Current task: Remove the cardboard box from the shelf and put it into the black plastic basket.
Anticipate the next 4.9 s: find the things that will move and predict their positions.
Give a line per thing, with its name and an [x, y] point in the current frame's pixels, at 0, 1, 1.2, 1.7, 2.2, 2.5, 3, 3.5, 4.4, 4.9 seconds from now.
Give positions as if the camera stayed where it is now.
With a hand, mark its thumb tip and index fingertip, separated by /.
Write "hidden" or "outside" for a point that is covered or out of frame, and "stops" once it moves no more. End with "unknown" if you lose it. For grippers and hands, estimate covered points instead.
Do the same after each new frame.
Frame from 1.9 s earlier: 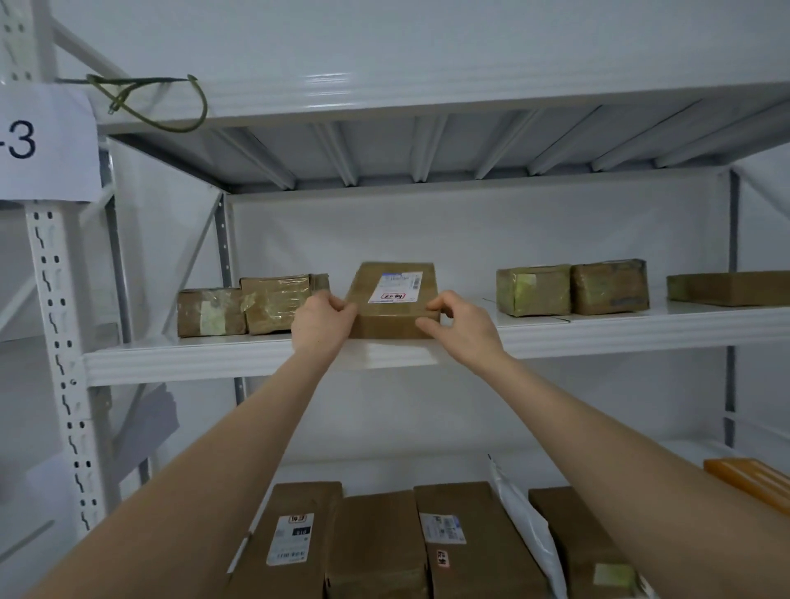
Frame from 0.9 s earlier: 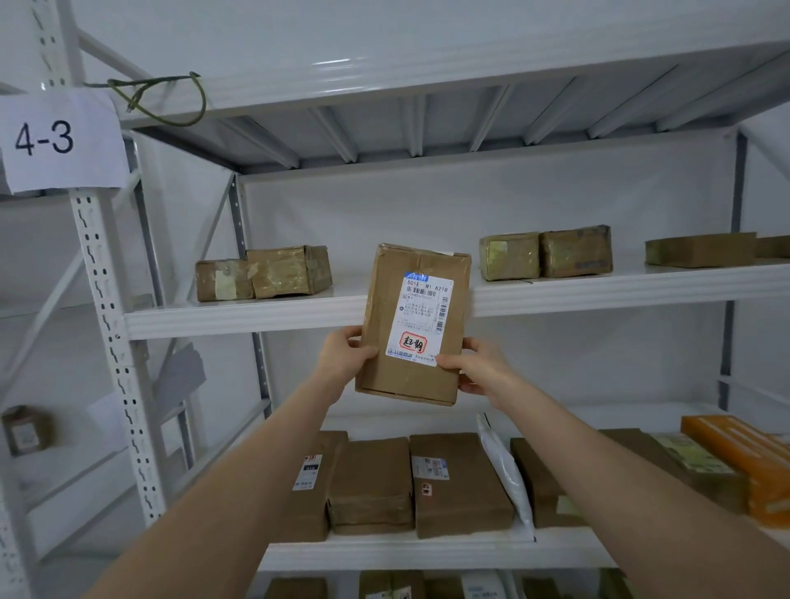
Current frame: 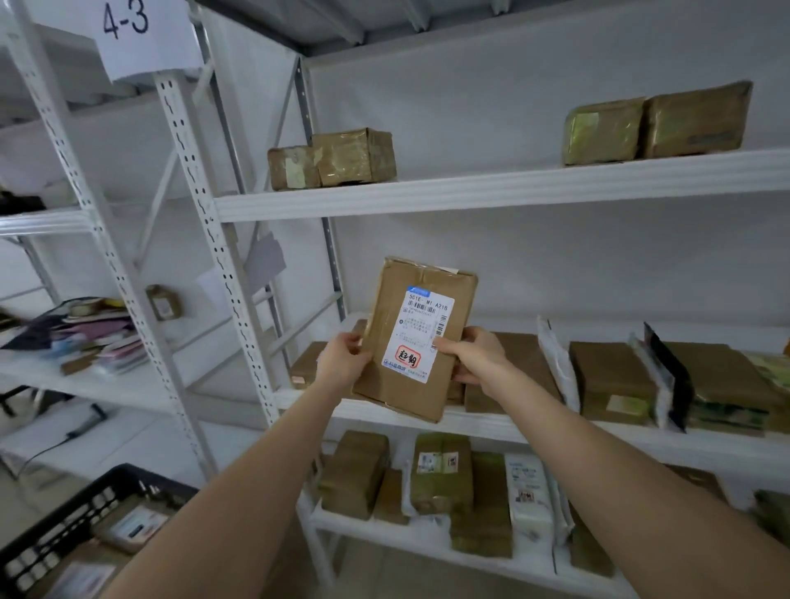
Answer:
flat cardboard box with blue and white label: [413, 338] [153, 444] [117, 485] [146, 563] [157, 583] [150, 556] [159, 529] hidden hidden hidden
left hand: [369, 353]/[356, 338] [115, 466]/[109, 469] [76, 523]/[72, 528] [106, 594]/outside outside [130, 560]/[120, 546] [193, 460]/[199, 440] [290, 377]/[299, 353] [312, 161]/[315, 139] [323, 120]/[327, 118]
right hand: [432, 342]/[446, 334] [196, 438]/[212, 418] [158, 473]/[171, 455] [168, 544]/[190, 519] [177, 563]/[188, 545] [168, 531]/[174, 508] [223, 447]/[231, 423] [324, 375]/[333, 348] [367, 162]/[383, 127] [358, 122]/[373, 128]

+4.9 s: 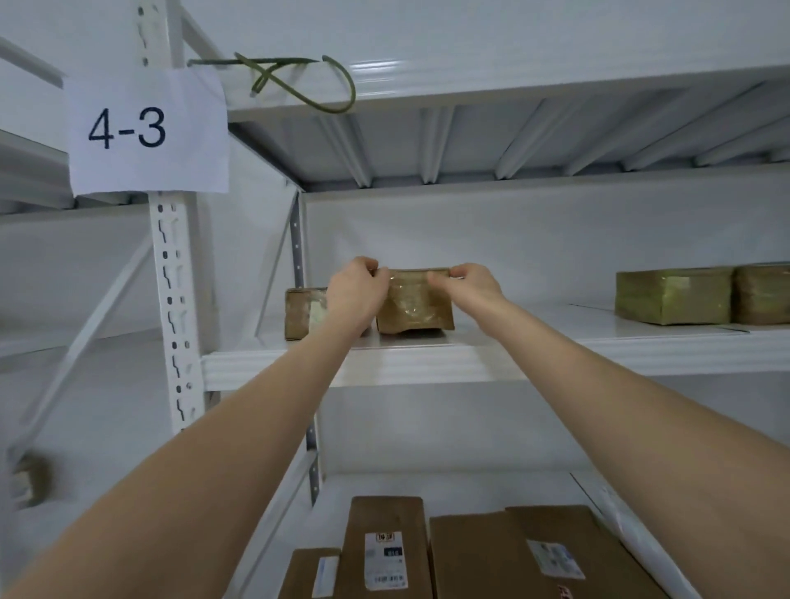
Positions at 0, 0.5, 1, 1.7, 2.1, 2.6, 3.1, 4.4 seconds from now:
taped cardboard box with barcode label: [415, 301] [502, 300] [580, 339] [606, 442] [619, 541] [631, 592] outside outside
left hand: [381, 266]/[377, 262] [473, 287]/[470, 297] [557, 337]/[534, 329] [533, 471]/[570, 438] [581, 503]/[568, 515] outside/[574, 580] outside/[510, 596] outside
right hand: [426, 271]/[442, 278] [537, 287]/[541, 284] [596, 370]/[596, 357] [662, 479]/[642, 463] outside/[648, 526] [689, 592]/[640, 578] outside outside

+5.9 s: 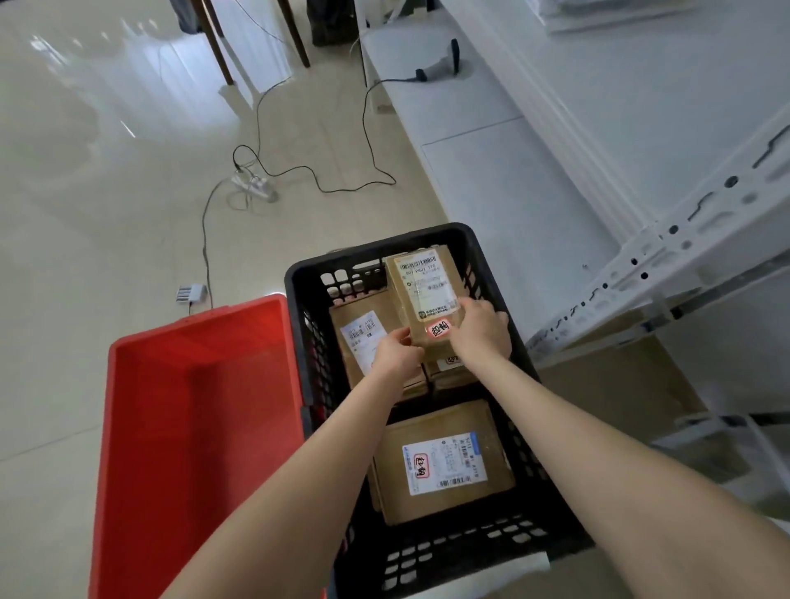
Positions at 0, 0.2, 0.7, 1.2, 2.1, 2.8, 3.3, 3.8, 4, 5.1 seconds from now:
left hand: [419, 357]/[415, 329] [426, 359]/[426, 326] [434, 380]/[436, 336] outside unknown
right hand: [450, 323]/[460, 296] [450, 343]/[461, 308] [496, 399]/[521, 353] outside unknown

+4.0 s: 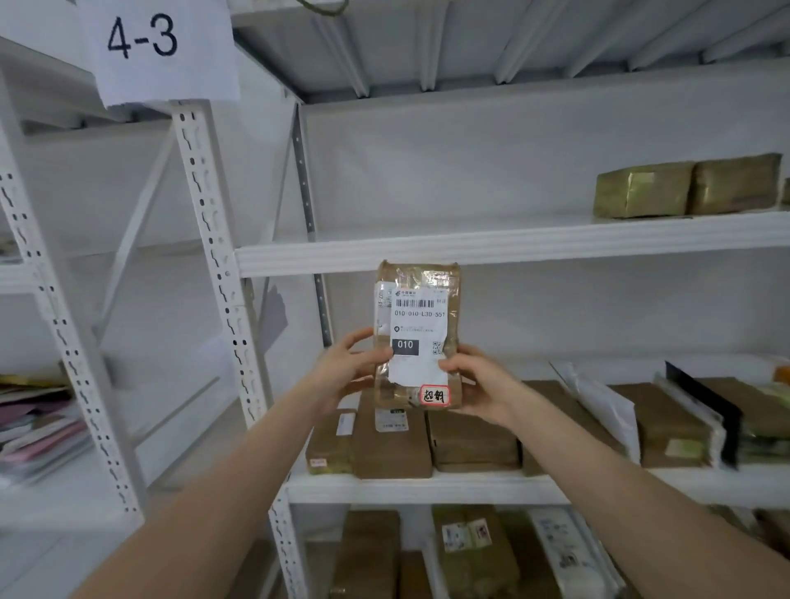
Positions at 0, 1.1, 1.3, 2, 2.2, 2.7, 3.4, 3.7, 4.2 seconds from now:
small taped cardboard box with 010 label: [417, 335] outside outside outside outside outside outside outside hidden
left hand: [395, 356]/[383, 333] outside outside outside outside outside [199, 597]/[217, 552] [303, 534]/[314, 491] [481, 522]/[482, 466]
right hand: [436, 372]/[434, 352] outside outside outside outside outside [253, 572]/[254, 534] [344, 527]/[345, 486] [534, 514]/[523, 462]

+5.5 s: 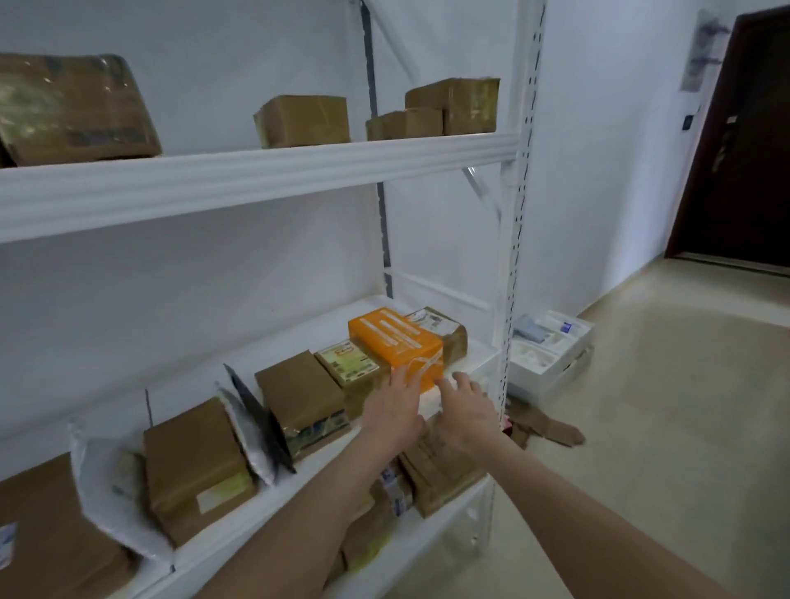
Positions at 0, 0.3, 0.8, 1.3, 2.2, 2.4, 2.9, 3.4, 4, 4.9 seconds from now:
orange cardboard box: [395, 346] [395, 346] [395, 346] [408, 351] [440, 398] [447, 400] [437, 368] [456, 379] [453, 386] [383, 540]
left hand: [421, 411]/[421, 366] [430, 365]/[414, 322] [430, 356]/[414, 330] [414, 328]/[394, 317] [455, 406]/[434, 403] [435, 394]/[437, 398] [431, 338]/[442, 356] [460, 361]/[433, 346] [465, 377]/[423, 366] [412, 570]/[364, 548]
right hand: [441, 415]/[437, 379] [471, 371]/[463, 336] [459, 346]/[447, 328] [422, 320]/[419, 313] [476, 398]/[459, 377] [482, 377]/[471, 380] [489, 367]/[468, 346] [489, 357]/[473, 354] [491, 375]/[475, 347] [427, 513]/[400, 494]

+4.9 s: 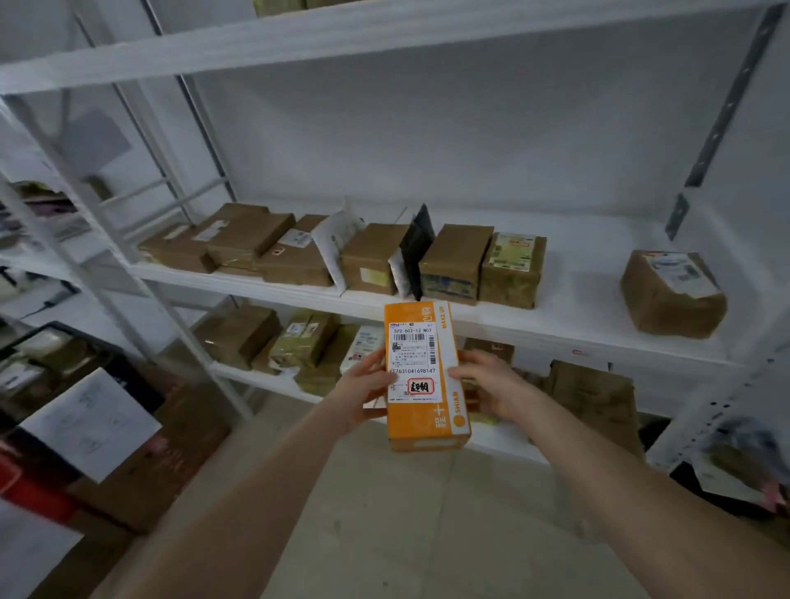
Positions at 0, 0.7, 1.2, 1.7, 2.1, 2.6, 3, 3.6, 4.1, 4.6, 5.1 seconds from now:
orange cardboard box: [425, 374] [124, 397] [20, 387] outside outside [30, 362] [38, 372] [45, 368] [20, 340] [20, 340] hidden
left hand: [400, 385]/[392, 352] [144, 411]/[143, 394] [34, 415]/[29, 404] outside outside [31, 388]/[53, 375] [40, 400]/[49, 390] [42, 390]/[46, 383] [64, 341]/[79, 325] [129, 314]/[148, 295] [205, 335]/[228, 310]
right hand: [444, 376]/[447, 356] [195, 399]/[193, 383] [90, 391]/[89, 378] [25, 360]/[25, 353] [22, 349]/[30, 344] [61, 378]/[61, 379] [58, 370]/[50, 367] [71, 366]/[76, 362] [88, 328]/[97, 319] [140, 314]/[156, 298] [216, 340]/[239, 321]

